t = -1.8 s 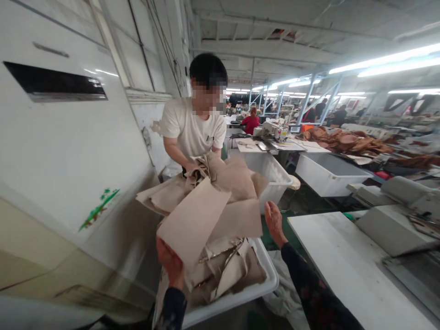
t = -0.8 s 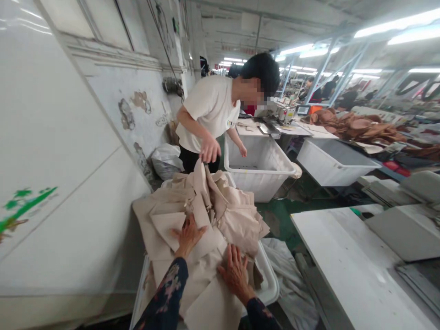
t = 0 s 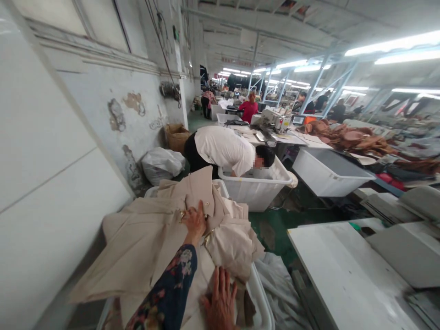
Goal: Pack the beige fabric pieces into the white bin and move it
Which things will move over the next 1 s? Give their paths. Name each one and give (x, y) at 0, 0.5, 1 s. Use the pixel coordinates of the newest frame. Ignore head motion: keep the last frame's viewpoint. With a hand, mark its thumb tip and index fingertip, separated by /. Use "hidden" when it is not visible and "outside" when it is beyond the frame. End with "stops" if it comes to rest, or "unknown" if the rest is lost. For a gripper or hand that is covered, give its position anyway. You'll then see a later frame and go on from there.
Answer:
bundle of beige fabric pieces: (182, 243) (184, 261) (189, 274)
left hand: (202, 215)/(200, 202) (207, 310)/(213, 282) outside

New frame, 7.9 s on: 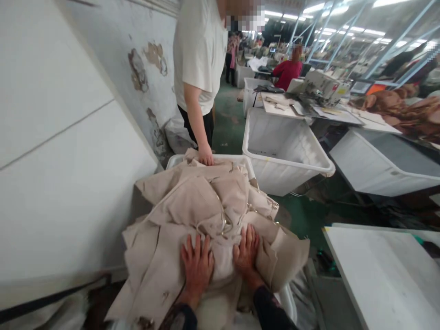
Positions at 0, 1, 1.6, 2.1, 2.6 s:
white plastic bin: (206, 266) (207, 266) (207, 223) (205, 185) (211, 172)
bundle of beige fabric pieces: (206, 234) (209, 233) (209, 196) (207, 163) (214, 149)
left hand: (206, 254)/(207, 238) (190, 317)/(203, 296) (200, 250)/(209, 240) (203, 199)/(209, 194) (209, 182)/(214, 180)
right hand: (238, 245)/(244, 229) (263, 310)/(257, 299) (258, 243)/(250, 233) (246, 198)/(244, 195) (248, 184)/(247, 183)

